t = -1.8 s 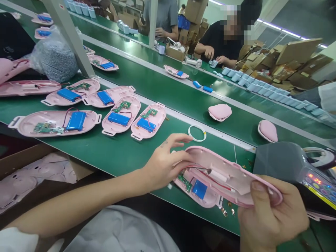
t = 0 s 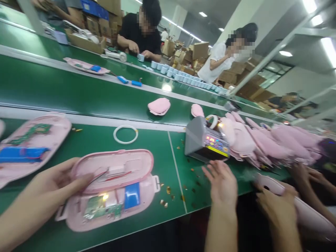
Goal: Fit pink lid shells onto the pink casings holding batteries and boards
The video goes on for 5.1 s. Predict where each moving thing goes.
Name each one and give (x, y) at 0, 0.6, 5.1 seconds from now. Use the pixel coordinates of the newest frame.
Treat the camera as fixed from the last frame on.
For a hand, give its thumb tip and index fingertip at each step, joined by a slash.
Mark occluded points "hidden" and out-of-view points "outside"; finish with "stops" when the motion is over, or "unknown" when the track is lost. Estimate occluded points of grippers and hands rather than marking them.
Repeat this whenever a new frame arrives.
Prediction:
pink lid shell: (113, 170) (124, 169) (135, 101)
left hand: (104, 173)/(106, 164) (91, 179)/(94, 177) (98, 188)/(93, 186)
right hand: (223, 166)/(219, 169) (100, 167)/(106, 173) outside/(220, 235)

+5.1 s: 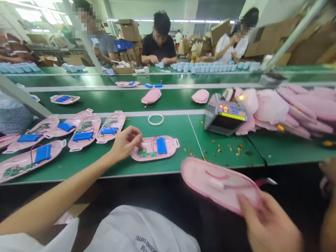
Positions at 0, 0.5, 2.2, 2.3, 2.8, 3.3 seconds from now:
pink lid shell: (222, 184) (191, 125) (150, 135) (150, 135) (150, 135) (156, 135)
left hand: (141, 137)/(139, 137) (128, 140)/(130, 141) (140, 133)/(143, 127) (140, 133)/(143, 127) (137, 133)/(143, 131) (135, 138)/(140, 135)
right hand: (227, 175)/(230, 172) (178, 112)/(184, 111) (226, 119)/(226, 126) (226, 120)/(227, 127) (141, 125)/(144, 131) (141, 129)/(148, 124)

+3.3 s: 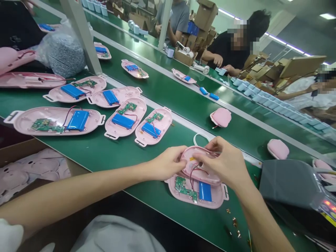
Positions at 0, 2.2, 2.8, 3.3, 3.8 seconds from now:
pink lid shell: (201, 164) (203, 106) stops
pink casing with battery and board: (134, 69) hidden (215, 215) (211, 209) (198, 202)

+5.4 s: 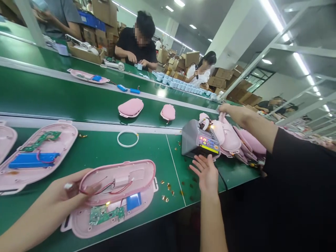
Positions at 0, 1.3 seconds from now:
pink lid shell: (118, 181) (104, 184)
left hand: (98, 188)/(106, 175) (89, 187)/(97, 183)
right hand: (208, 156)/(200, 159) (102, 172)/(110, 168)

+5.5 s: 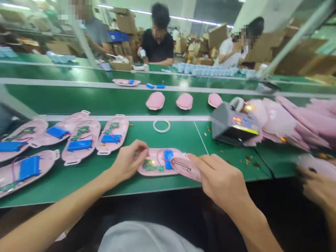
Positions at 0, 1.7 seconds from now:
pink lid shell: (188, 168) (154, 140)
left hand: (146, 150)/(146, 151) (148, 139)/(146, 142)
right hand: (207, 170)/(191, 160) (239, 138)/(240, 142)

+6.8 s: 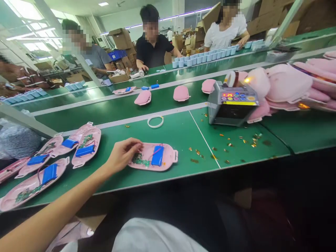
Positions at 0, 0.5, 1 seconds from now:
pink casing with battery and board: (152, 156) (144, 149) (139, 152)
left hand: (143, 144)/(142, 146) (134, 148)/(138, 150) (133, 144)/(135, 145)

